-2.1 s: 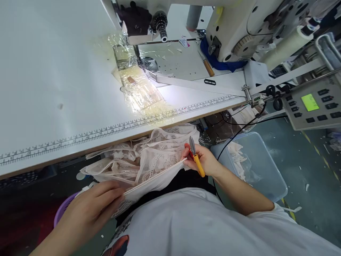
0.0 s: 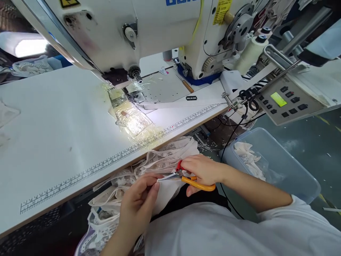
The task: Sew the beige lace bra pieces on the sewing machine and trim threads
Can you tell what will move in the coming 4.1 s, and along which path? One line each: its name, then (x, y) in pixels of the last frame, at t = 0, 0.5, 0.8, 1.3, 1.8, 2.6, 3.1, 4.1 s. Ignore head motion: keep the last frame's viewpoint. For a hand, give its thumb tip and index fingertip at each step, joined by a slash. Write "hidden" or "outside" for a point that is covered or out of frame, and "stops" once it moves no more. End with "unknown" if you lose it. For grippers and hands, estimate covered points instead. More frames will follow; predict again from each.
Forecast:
red and orange handled scissors: (184, 177) (183, 180) (184, 180) (188, 170) (183, 171) (183, 169) (183, 171) (169, 93)
beige lace bra piece: (147, 199) (144, 201) (143, 202) (147, 198) (144, 202) (142, 206) (138, 206) (138, 203)
left hand: (157, 184)/(160, 189) (152, 182)/(155, 187) (153, 182)/(155, 188) (152, 184)/(157, 184) (151, 183)/(153, 186) (146, 186)/(152, 187) (143, 184)/(145, 188) (136, 199)/(139, 186)
right hand: (182, 198)/(185, 176) (179, 202)/(184, 178) (179, 197)/(189, 182) (182, 190)/(191, 171) (174, 191)/(182, 173) (176, 177)/(185, 174) (172, 182)/(186, 173) (168, 97)/(177, 96)

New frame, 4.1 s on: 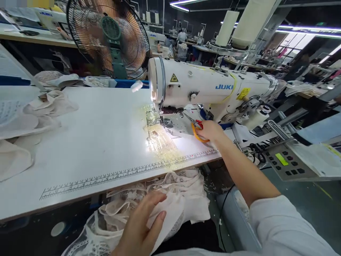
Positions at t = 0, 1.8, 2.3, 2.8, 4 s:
red and orange handled scissors: (196, 127) (192, 119) stops
beige lace bra piece: (163, 217) (196, 205) (146, 169) (105, 139) (106, 128)
right hand: (195, 130)/(200, 131) (159, 194)/(150, 196) unknown

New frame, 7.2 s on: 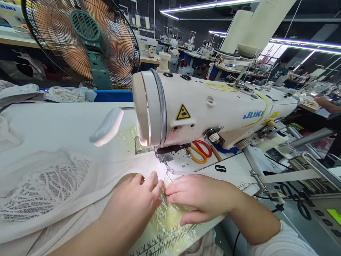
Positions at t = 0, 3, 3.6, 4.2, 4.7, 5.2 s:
beige lace bra piece: (59, 196) hidden (56, 218) (28, 222) outside (69, 248)
right hand: (177, 228)/(176, 213) (174, 184)/(174, 194) unknown

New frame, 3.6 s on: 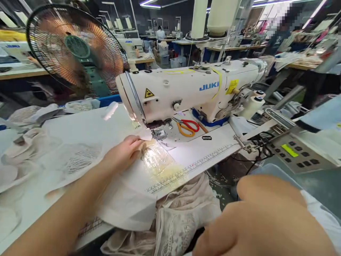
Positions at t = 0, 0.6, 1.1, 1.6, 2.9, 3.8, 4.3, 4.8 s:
beige lace bra piece: (93, 174) (80, 173) (108, 216) (104, 186) (100, 172) (99, 167) (99, 165) (100, 164)
left hand: (137, 149)/(141, 143) (54, 196)/(62, 179) (68, 190)/(74, 191) (99, 153)/(106, 152) (151, 153)/(152, 145) (152, 155)/(152, 143) (151, 151)/(151, 142) (151, 151)/(152, 142)

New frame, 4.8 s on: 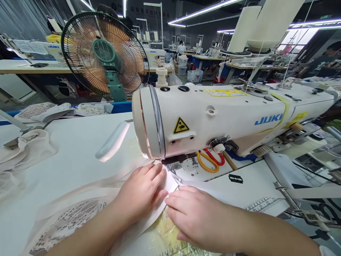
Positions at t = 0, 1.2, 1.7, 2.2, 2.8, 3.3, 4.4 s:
beige lace bra piece: (88, 215) (84, 213) (80, 207) (84, 201) (81, 196) (105, 155) (105, 155)
left hand: (162, 188)/(165, 173) (161, 187)/(164, 180) (155, 194)/(169, 186) (154, 183)/(167, 180) (138, 196)/(131, 203) (88, 220)/(89, 193) outside/(32, 254)
right hand: (177, 239)/(176, 222) (177, 215)/(178, 201) (177, 217)/(177, 199) (177, 222)/(178, 203) (178, 222)/(180, 205) (181, 236)/(179, 225) outside

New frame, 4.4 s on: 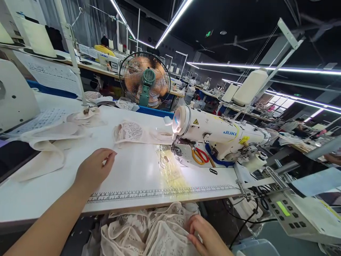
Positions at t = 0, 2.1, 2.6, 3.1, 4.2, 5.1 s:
beige lace bra piece: (170, 235) (222, 202) (168, 185) (132, 164) (134, 155) (134, 151)
right hand: (193, 242)/(189, 238) (249, 180)/(223, 174) (196, 183)/(185, 169) (172, 159)/(167, 158) (175, 179)/(175, 173) (179, 179)/(182, 175)

